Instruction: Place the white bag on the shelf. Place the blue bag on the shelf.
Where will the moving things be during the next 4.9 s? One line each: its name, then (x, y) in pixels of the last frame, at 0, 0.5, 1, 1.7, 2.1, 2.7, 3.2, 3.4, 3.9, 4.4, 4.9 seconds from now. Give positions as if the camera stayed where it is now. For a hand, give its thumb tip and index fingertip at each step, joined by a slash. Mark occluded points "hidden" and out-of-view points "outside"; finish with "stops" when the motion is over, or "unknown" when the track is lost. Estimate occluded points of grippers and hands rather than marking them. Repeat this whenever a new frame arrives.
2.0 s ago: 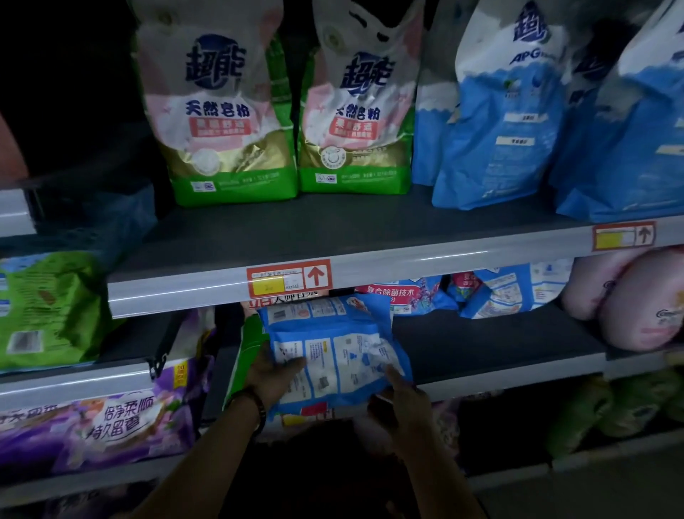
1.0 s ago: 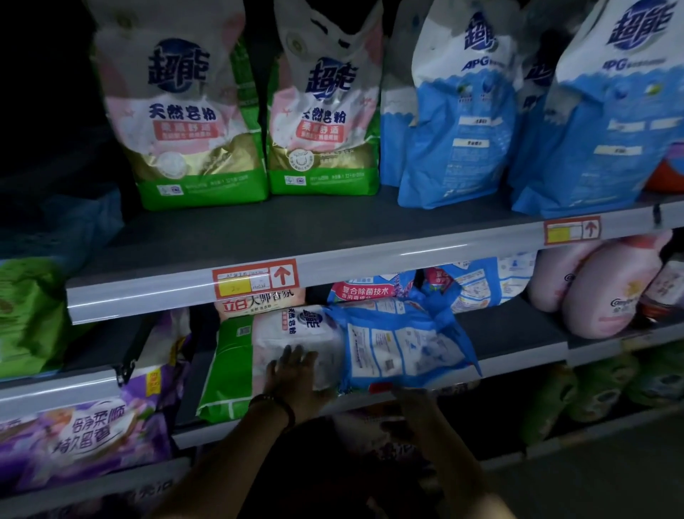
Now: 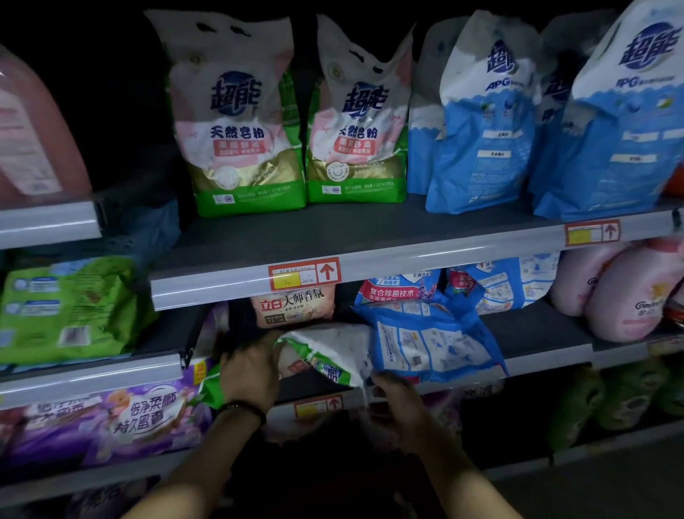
white and green soap powder bag: (305, 362) (272, 436) (299, 492) (292, 453) (259, 282) (243, 155) (245, 143) (245, 142) (244, 153) stops
left hand: (279, 344)/(281, 340) (236, 368)/(251, 366) (255, 410)/(267, 385) (225, 423)/(218, 362) (204, 320)/(195, 285) (186, 114)/(184, 124) (264, 216)/(228, 162) (262, 222)/(235, 174) (267, 257)/(260, 246) (314, 498)/(322, 484) outside
right hand: (371, 375)/(366, 386) (341, 378)/(345, 367) (247, 435)/(283, 389) (367, 314)/(354, 307) (353, 206)/(343, 213) (295, 174)/(300, 149) (286, 211)/(311, 157) (264, 227)/(279, 193) (286, 258)/(275, 258) (370, 481)/(360, 485) outside

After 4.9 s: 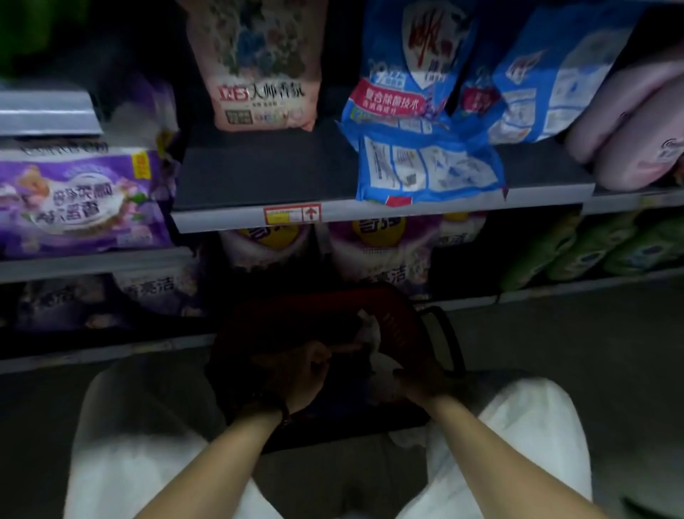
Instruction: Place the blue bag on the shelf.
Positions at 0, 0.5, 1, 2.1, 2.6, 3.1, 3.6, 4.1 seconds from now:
blue and white detergent refill pouch: (376, 358) (372, 355) (367, 351) hidden hidden hidden outside hidden
left hand: (326, 359)/(330, 356) (330, 348)/(348, 346) (321, 358)/(322, 367) (398, 82)/(373, 72) outside outside outside outside

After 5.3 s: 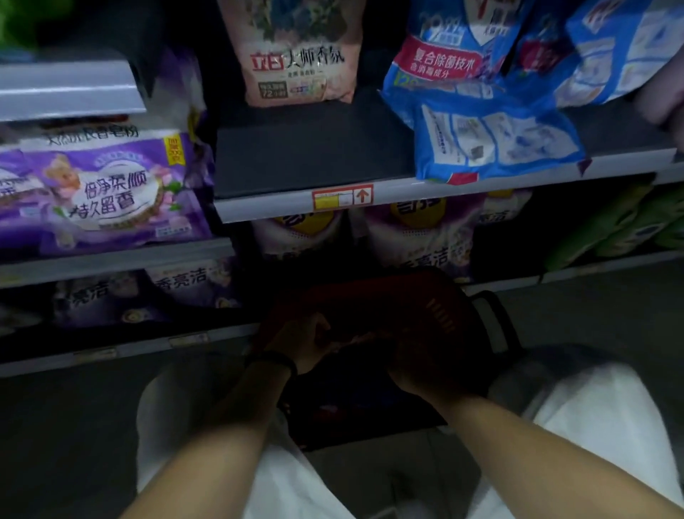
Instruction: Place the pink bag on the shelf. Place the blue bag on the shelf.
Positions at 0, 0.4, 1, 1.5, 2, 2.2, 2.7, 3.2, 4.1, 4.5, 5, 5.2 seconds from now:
pink detergent bag: (358, 340) (357, 341) (359, 336) (432, 340) (514, 326) (491, 316) (348, 187) (322, 59) (310, 58) stops
blue detergent powder bag: hidden hidden hidden hidden hidden hidden hidden hidden (357, 390) (357, 390) (360, 380) (361, 376)
left hand: (338, 342)/(328, 328) (334, 344)/(327, 343) (340, 327)/(332, 321) (389, 350)/(386, 319) (425, 311)/(401, 249) (400, 310)/(377, 268) (325, 182)/(313, 197) (297, 104)/(250, 59) (324, 339)/(329, 335) (333, 348)/(333, 351) (336, 338)/(327, 350) (334, 347)/(326, 356)

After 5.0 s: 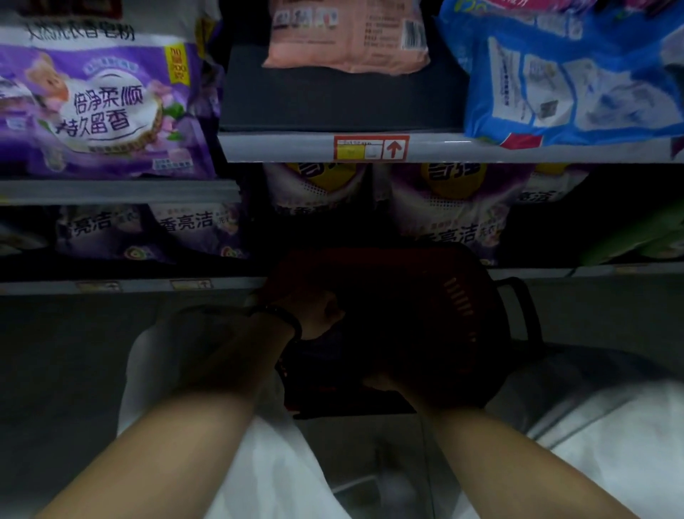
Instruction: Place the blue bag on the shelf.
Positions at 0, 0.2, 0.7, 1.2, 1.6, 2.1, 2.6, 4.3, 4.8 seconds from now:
blue detergent powder bag: (361, 355) (363, 351) (365, 341) (459, 354) (514, 347) (591, 152) (563, 46) (556, 41) (556, 41)
blue detergent powder bag: hidden hidden hidden hidden hidden hidden hidden (353, 364) (432, 328)
left hand: (341, 307)/(330, 318) (337, 316)/(328, 324) (326, 301)/(336, 307) (362, 310)/(360, 302) (451, 329)/(510, 367) (480, 167)/(480, 171) outside (336, 328)/(331, 336) (470, 415)/(422, 340)

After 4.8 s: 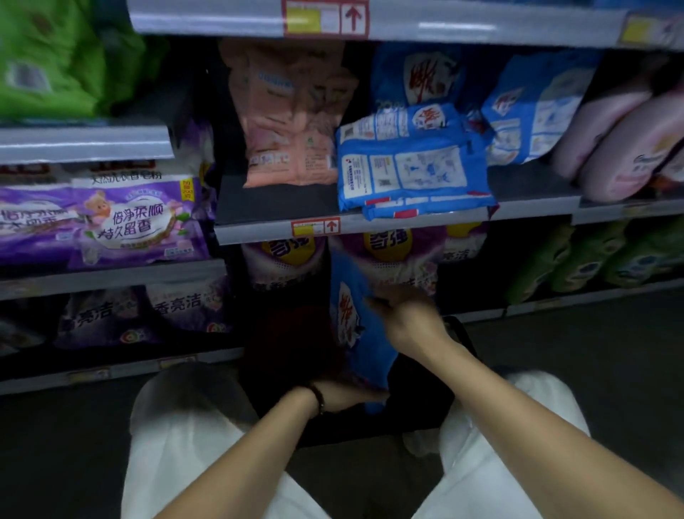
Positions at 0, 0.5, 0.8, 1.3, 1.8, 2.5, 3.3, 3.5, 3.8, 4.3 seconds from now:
blue detergent powder bag: (358, 321) (386, 291) (396, 246) (410, 112) (420, 121) (471, 117) stops
blue detergent powder bag: (534, 109) (534, 109) (534, 109) (534, 109) (534, 109) (532, 110) (578, 124) (615, 135) (618, 139) (620, 142)
left hand: (400, 387)/(369, 352) (370, 322)/(379, 303) (389, 271)/(395, 255) (407, 147)/(402, 147) (490, 146)/(493, 146) (518, 127)/(491, 134) (539, 150)/(528, 141) (535, 146)/(542, 151) (535, 186)/(542, 154) (526, 193)/(539, 157)
right hand: (365, 298)/(371, 311) (391, 225)/(380, 258) (452, 262)/(463, 274) (456, 144)/(463, 141) (472, 179)/(472, 169) (510, 160)/(514, 152) (515, 151)/(553, 144) (568, 148)/(573, 158) (594, 155)/(565, 185) (574, 151)/(573, 160)

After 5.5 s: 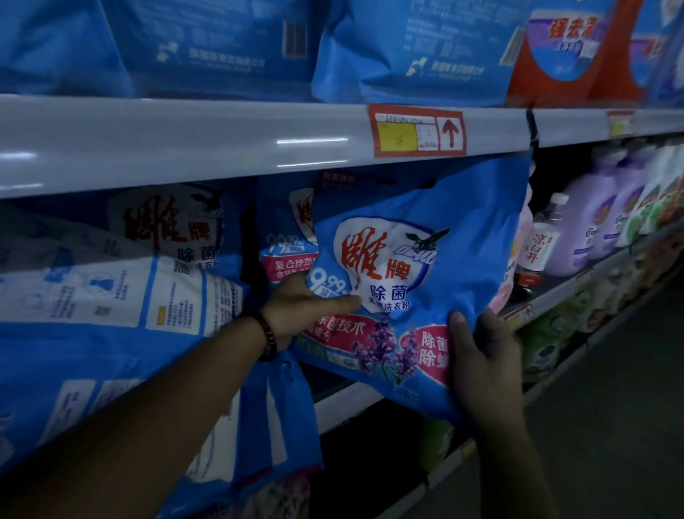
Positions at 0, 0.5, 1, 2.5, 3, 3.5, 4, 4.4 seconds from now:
blue detergent powder bag: (107, 337) (107, 337) (107, 337) (36, 404) (151, 363) (315, 369) (336, 400) (318, 339)
blue detergent powder bag: (411, 284) (318, 250) (321, 236) (323, 196) stops
left hand: (363, 303)/(355, 282) (289, 247)/(277, 251) (300, 278)/(278, 254) outside outside/(144, 507) (190, 493)/(155, 400) (270, 450)/(269, 420) (298, 352)/(282, 347)
right hand: (454, 310)/(448, 320) (337, 329)/(375, 295) (304, 312)/(313, 286) outside/(124, 406) (228, 468)/(220, 393) (422, 424)/(403, 426) (434, 414)/(412, 424) (400, 392)/(411, 350)

